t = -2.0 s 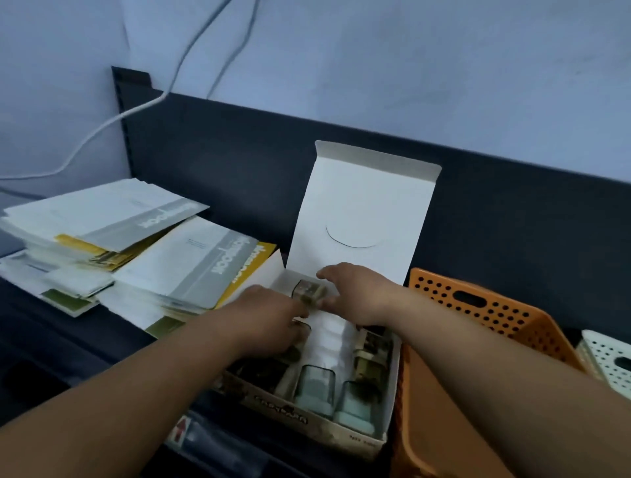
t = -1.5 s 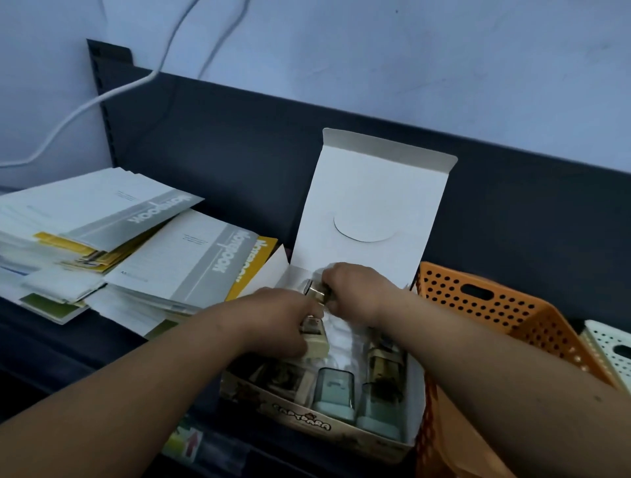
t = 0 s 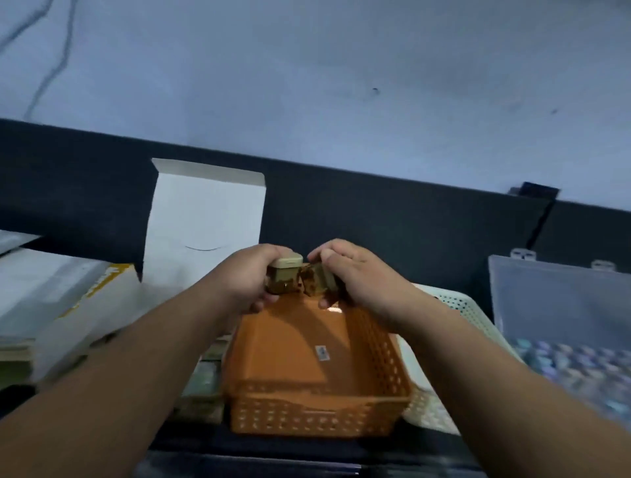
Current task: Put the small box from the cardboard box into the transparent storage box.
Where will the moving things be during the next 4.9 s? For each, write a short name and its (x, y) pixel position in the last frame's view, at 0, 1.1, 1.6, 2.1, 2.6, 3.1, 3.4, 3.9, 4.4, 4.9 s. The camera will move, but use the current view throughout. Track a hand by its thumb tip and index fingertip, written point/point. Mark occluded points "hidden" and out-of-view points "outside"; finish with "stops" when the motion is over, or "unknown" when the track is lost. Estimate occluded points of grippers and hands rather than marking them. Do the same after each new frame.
small beige-lidded box: (284, 273) outside outside outside outside outside hidden hidden hidden hidden
small beige-lidded box: (320, 279) outside outside outside outside outside outside hidden hidden hidden
left hand: (281, 251)/(304, 259) outside outside outside outside outside outside outside outside (265, 424)/(199, 362)
right hand: (323, 248)/(306, 259) outside outside outside outside outside outside outside outside/(602, 461) (298, 371)/(260, 306)

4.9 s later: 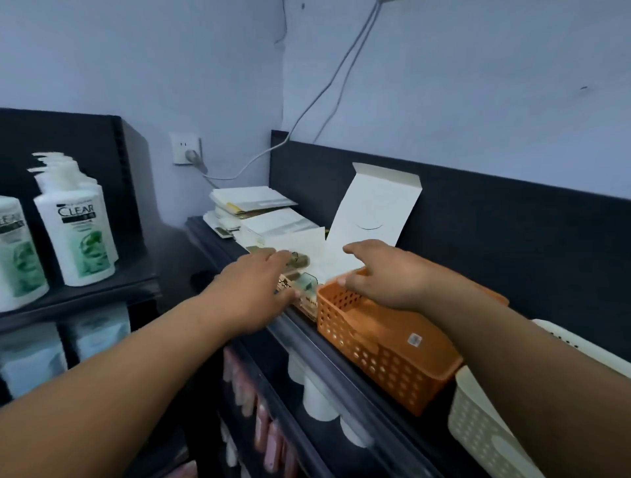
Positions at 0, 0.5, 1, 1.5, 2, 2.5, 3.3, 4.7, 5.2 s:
small green-lidded box: hidden hidden (308, 286) (314, 275) (324, 224) (399, 242) hidden hidden hidden
small tan-lidded box: hidden (331, 282) (327, 275) (323, 273) (334, 225) (419, 253) hidden hidden hidden
left hand: (304, 287)/(294, 246) (314, 273)/(326, 261) (320, 276)/(330, 276) (309, 278)/(329, 271) (325, 225)/(337, 224) (416, 217)/(430, 246) unknown
right hand: (336, 276)/(341, 241) (329, 263)/(337, 241) (321, 285)/(331, 267) (332, 283)/(331, 273) (340, 240)/(345, 222) (415, 269)/(448, 252) unknown

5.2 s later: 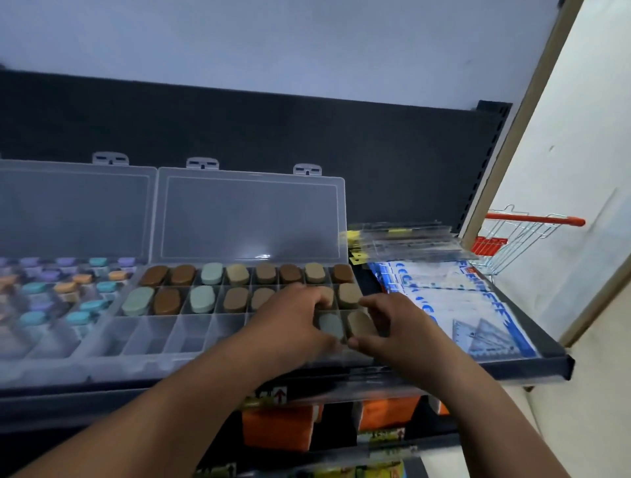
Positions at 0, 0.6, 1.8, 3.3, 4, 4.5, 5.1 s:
left hand: (349, 342)/(339, 303) (56, 338)/(55, 289) unknown
right hand: (346, 338)/(354, 298) (129, 316)/(153, 263) unknown

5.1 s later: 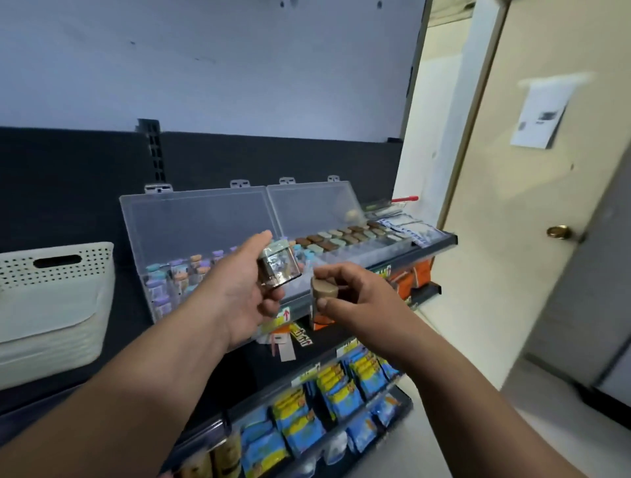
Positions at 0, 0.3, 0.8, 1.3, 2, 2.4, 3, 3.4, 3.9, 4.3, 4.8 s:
small green-lidded box: (279, 264) (312, 236) (331, 223) (334, 250) hidden hidden hidden hidden hidden hidden hidden
small light-brown-lidded box: (324, 296) (352, 262) (357, 233) (348, 245) hidden hidden hidden hidden hidden hidden hidden
left hand: (271, 235)/(292, 253) (303, 205)/(324, 233) (343, 228)/(337, 222) (342, 254)/(333, 243) (288, 249)/(262, 223) (60, 337)/outside unknown
right hand: (319, 301)/(311, 274) (348, 268)/(343, 246) (356, 240)/(352, 223) (347, 254)/(334, 238) (298, 250)/(282, 227) (101, 329)/(74, 272) outside unknown

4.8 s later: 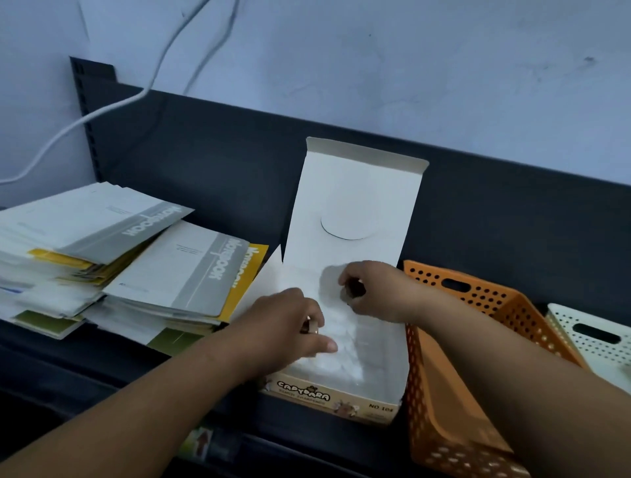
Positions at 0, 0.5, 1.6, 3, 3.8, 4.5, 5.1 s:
small brown box: (310, 325) (415, 315) hidden outside outside hidden hidden
small dark brown box: (355, 288) (460, 301) hidden outside hidden hidden hidden
left hand: (343, 336)/(329, 316) (430, 263)/(420, 294) unknown
right hand: (351, 299)/(340, 284) (460, 287)/(457, 278) unknown

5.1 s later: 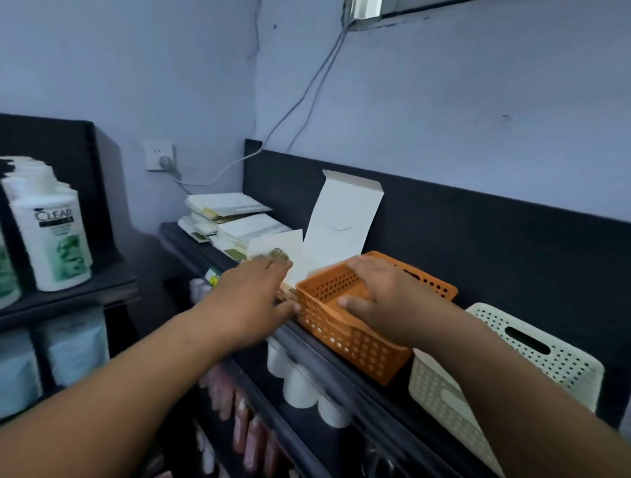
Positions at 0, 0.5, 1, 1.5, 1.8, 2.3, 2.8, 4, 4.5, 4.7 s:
small tan-lidded box: hidden hidden hidden hidden (275, 250) (310, 222) (469, 359) hidden hidden hidden
small olive-beige box: (279, 256) (279, 256) (278, 254) (285, 248) (289, 245) (337, 228) (550, 387) hidden hidden hidden
left hand: (306, 299)/(297, 249) (274, 256)/(269, 244) (268, 255)/(269, 255) (273, 258)/(279, 249) (275, 251)/(278, 239) (308, 216)/(320, 219) (490, 334)/(505, 362) unknown
right hand: (335, 293)/(341, 255) (291, 249)/(298, 229) (275, 255)/(282, 244) (275, 265)/(277, 252) (285, 248)/(289, 245) (336, 227)/(333, 225) (567, 386)/(558, 384) unknown

